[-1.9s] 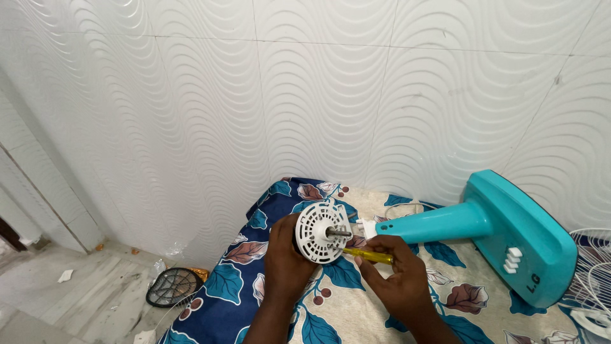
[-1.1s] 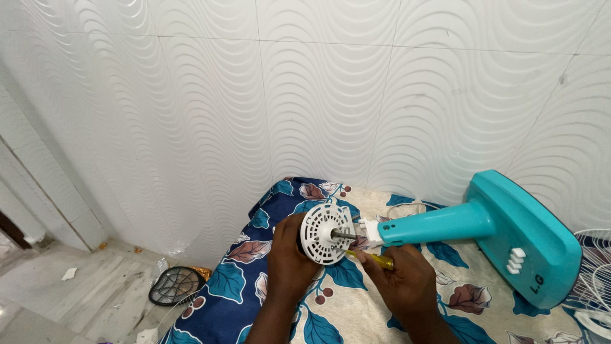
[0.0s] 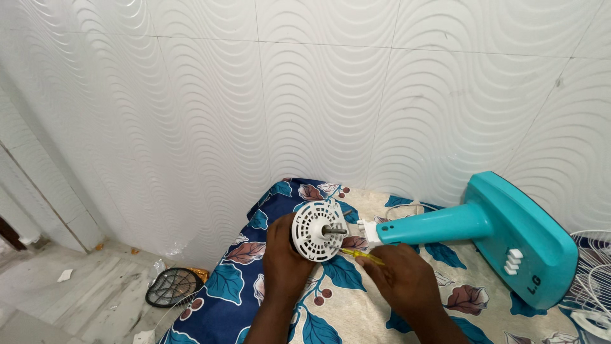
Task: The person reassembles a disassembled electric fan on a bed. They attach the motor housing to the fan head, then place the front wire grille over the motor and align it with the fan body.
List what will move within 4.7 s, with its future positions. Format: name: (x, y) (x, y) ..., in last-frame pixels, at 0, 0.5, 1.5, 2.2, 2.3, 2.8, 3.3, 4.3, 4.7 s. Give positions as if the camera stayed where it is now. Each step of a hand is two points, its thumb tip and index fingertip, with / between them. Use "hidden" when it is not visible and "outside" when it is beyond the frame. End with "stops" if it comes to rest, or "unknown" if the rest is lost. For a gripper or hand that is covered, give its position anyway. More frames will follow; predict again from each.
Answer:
right hand: (361, 265)/(373, 259) (357, 268)/(362, 257) (357, 269)/(365, 253) (360, 265)/(364, 250) (356, 264)/(364, 252) (354, 263)/(364, 254) (356, 269)/(366, 254) (357, 265)/(366, 255) (356, 263)/(363, 263)

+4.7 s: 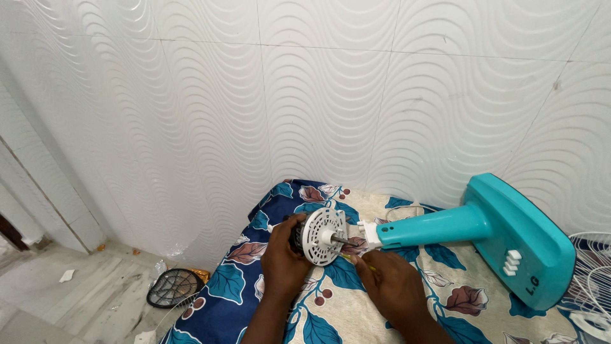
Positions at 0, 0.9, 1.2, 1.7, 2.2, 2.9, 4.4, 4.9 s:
yellow-handled screwdriver: (359, 262) (355, 264) (354, 258) (358, 262) (356, 265) (354, 267) (348, 264) (351, 272)
right hand: (356, 264)/(363, 263) (352, 273)/(357, 256) (356, 267)/(359, 255) (354, 267)/(358, 254) (347, 266)/(354, 263) (346, 273)/(353, 259) (350, 259)/(350, 278) (347, 281)/(361, 282)

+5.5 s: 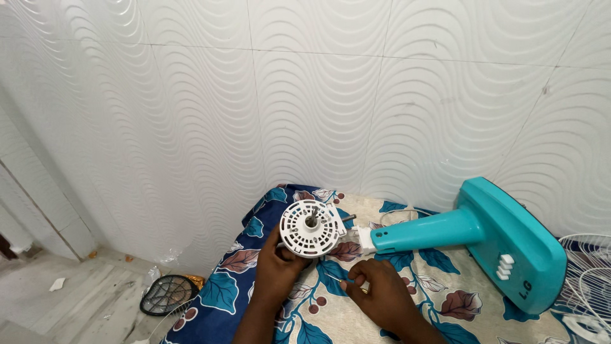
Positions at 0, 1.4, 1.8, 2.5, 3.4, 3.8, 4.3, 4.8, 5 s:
fan motor with round white vented plate: (310, 228) (323, 253) (324, 255) (329, 257) (337, 264) stops
yellow-handled screwdriver: (344, 282) (358, 294) stops
left hand: (314, 254)/(295, 219) (312, 260)/(307, 219) (315, 269)/(303, 216) (301, 265)/(305, 225) (453, 281)/(450, 260) (510, 302)/(506, 287) (582, 316)/(577, 305) outside outside
right hand: (342, 287)/(353, 283) (341, 281)/(352, 241) (345, 270)/(351, 243) (376, 259)/(368, 252) (469, 285)/(450, 284) (532, 308)/(506, 307) outside/(586, 320) outside outside

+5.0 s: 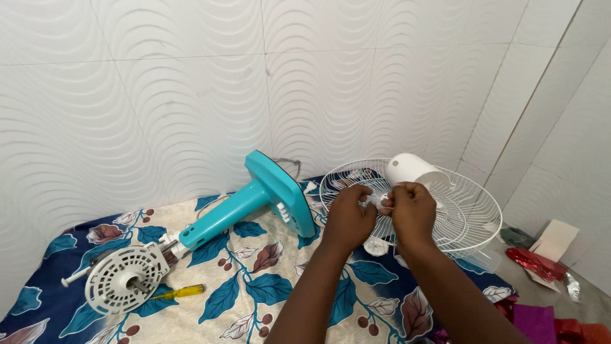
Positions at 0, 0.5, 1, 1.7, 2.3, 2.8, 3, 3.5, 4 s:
white plastic motor housing: (415, 174) (421, 175) (416, 172) (405, 171) (373, 129) (199, 155) (136, 177) (63, 224) (54, 236)
left hand: (371, 208)/(368, 192) (393, 201)/(385, 183) (389, 200)/(379, 184) (384, 201)/(375, 185) (362, 148)/(339, 144) (158, 151)/(171, 152) (119, 187)/(101, 184) (105, 246)/(19, 234) (92, 259)/(24, 261)
right hand: (397, 186)/(394, 186) (417, 176)/(424, 188) (404, 185)/(405, 186) (405, 174)/(404, 178) (385, 154)/(377, 157) (240, 192)/(242, 186) (213, 225)/(216, 208) (160, 275)/(166, 258) (128, 303)/(147, 282)

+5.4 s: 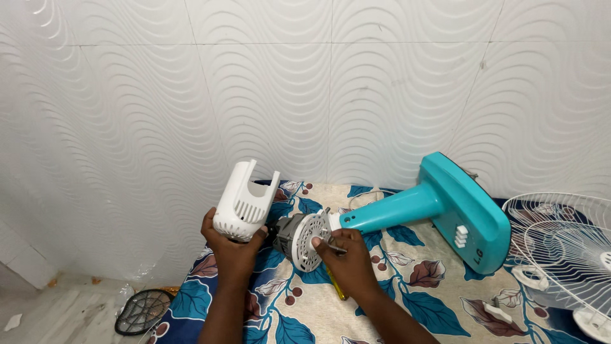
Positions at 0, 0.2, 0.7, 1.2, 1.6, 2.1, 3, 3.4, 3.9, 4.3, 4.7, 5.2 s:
fan motor with round white vented plate: (305, 240) (305, 241) (304, 243) (315, 243) (321, 242) (322, 241) (337, 228) (343, 224) (339, 225) (340, 226) (331, 232) (322, 237)
white plastic motor housing: (245, 201) (245, 201) (246, 201) (244, 200) (252, 204) (255, 205) (254, 212) (250, 213) (268, 218) (269, 222) (276, 224) (283, 232)
left hand: (264, 229)/(214, 209) (263, 231)/(213, 210) (265, 228)/(214, 206) (264, 231)/(213, 206) (265, 236)/(223, 205) (261, 219)/(223, 214) (255, 248)/(216, 210) (251, 244)/(220, 207) (269, 250)/(243, 207) (272, 248)/(242, 213) (279, 255)/(252, 216) (283, 262)/(251, 206)
right hand: (314, 241)/(322, 246) (319, 239)/(331, 247) (311, 242)/(328, 224) (324, 243)/(329, 231) (330, 242)/(333, 229) (332, 241)/(335, 228) (350, 230)/(352, 215) (356, 224)/(361, 211) (351, 226)/(355, 213) (352, 225)/(355, 213) (338, 231)/(345, 220) (328, 233)/(330, 224)

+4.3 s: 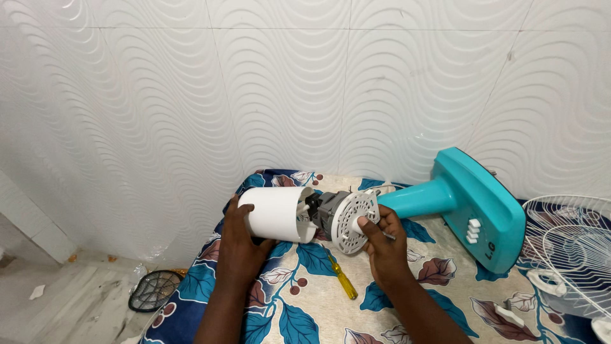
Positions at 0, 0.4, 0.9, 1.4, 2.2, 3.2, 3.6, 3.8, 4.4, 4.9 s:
fan motor with round white vented plate: (349, 221) (340, 226) (331, 231) (331, 230) (330, 229) (322, 235) (307, 238) (304, 238) (303, 237) (295, 239)
white plastic motor housing: (277, 213) (285, 215) (291, 224) (291, 223) (292, 221) (292, 223) (286, 216) (282, 212) (277, 218) (268, 226)
left hand: (279, 240)/(251, 203) (286, 247)/(261, 207) (290, 254)/(260, 196) (291, 250)/(263, 199) (292, 243)/(262, 204) (297, 259)/(275, 203) (297, 251)/(273, 202) (298, 250)/(270, 202) (300, 256)/(268, 203) (298, 255)/(266, 206)
right hand: (362, 220)/(366, 208) (348, 225)/(355, 214) (337, 227)/(339, 218) (337, 225)/(338, 221) (336, 227)/(342, 212) (324, 231)/(337, 215) (303, 250)/(325, 213) (301, 247)/(327, 209) (297, 245)/(326, 201) (289, 243)/(298, 201)

